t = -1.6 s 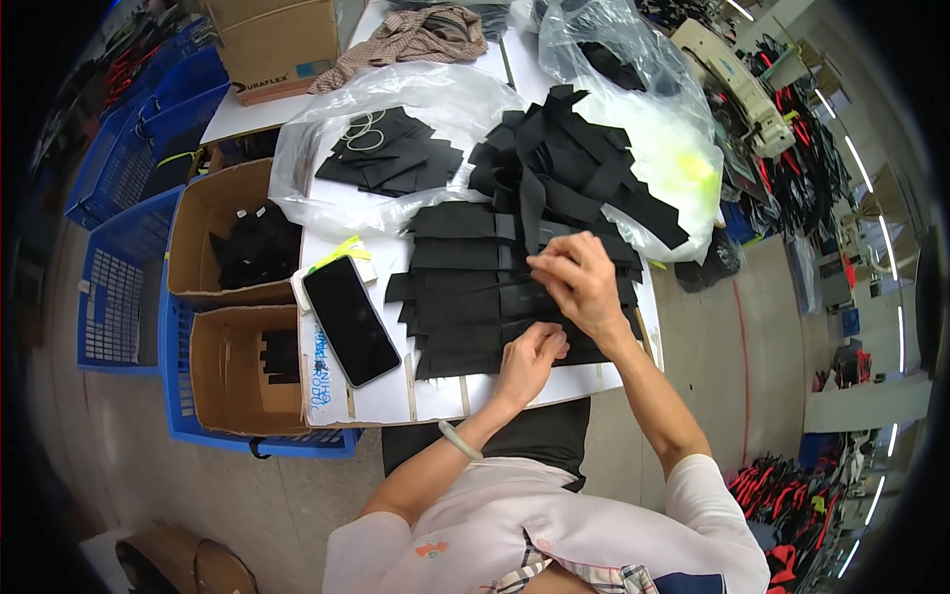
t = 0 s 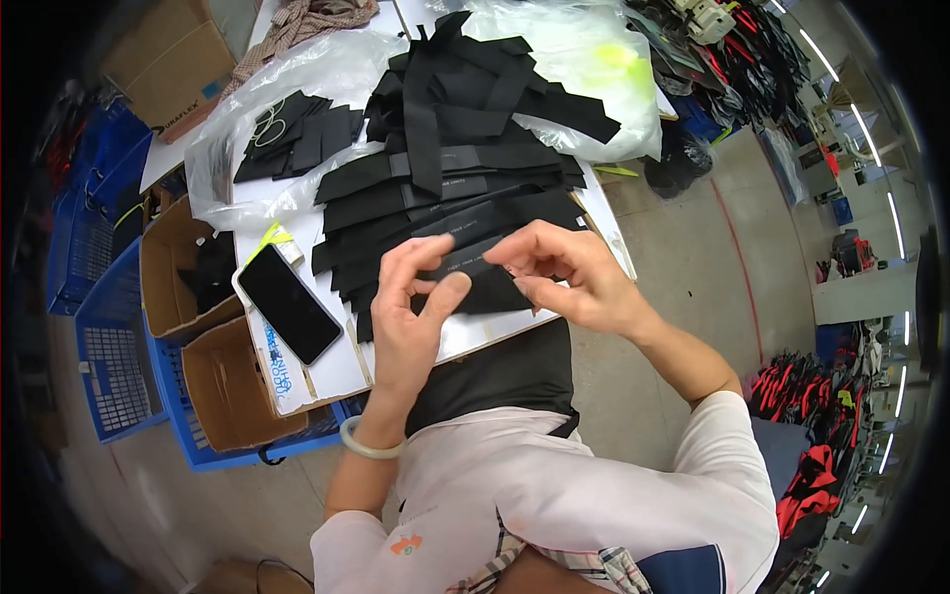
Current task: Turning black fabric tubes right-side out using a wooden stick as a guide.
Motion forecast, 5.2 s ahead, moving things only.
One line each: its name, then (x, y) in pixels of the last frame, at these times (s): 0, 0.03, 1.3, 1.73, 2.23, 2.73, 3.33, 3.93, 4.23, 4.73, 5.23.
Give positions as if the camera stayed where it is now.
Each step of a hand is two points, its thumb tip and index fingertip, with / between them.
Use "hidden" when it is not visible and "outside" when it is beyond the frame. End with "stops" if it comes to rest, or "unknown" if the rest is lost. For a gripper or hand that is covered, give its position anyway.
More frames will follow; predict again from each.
short black fabric tube: (500, 276) (496, 274) (481, 269) (451, 198) (441, 208) (417, 214) (428, 218) (449, 251) (436, 268) (442, 278) (449, 266)
left hand: (455, 276)/(448, 260) (460, 279)/(457, 268) (462, 263)/(463, 250) (446, 241)/(450, 237) (432, 234)/(448, 224) (442, 232)/(429, 254) (442, 247)/(432, 259) (426, 255)/(432, 272) (432, 274)/(427, 276) (426, 274)/(430, 288) (434, 284)/(433, 272)
right hand: (527, 289)/(496, 260) (524, 285)/(495, 259) (494, 256)/(505, 270) (485, 238)/(484, 226) (472, 221)/(471, 194) (460, 249)/(470, 196) (451, 263)/(444, 203) (470, 257)/(463, 242) (460, 288)/(453, 280) (441, 322)/(436, 308) (464, 269)/(477, 281)

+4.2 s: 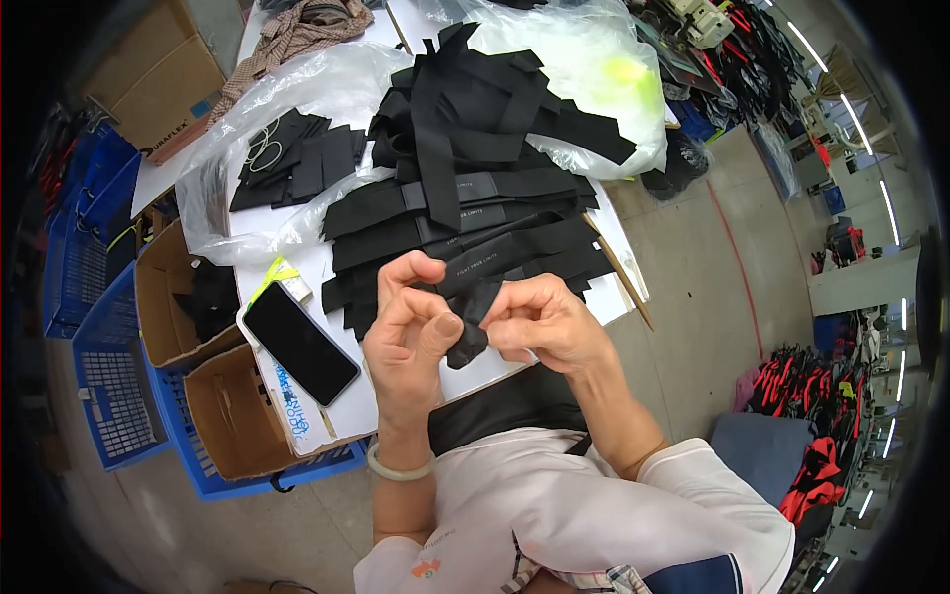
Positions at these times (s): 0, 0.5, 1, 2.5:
right hand: (496, 337)/(486, 327) (474, 369)/(468, 353) (500, 319)/(512, 328) (512, 303)/(516, 274)

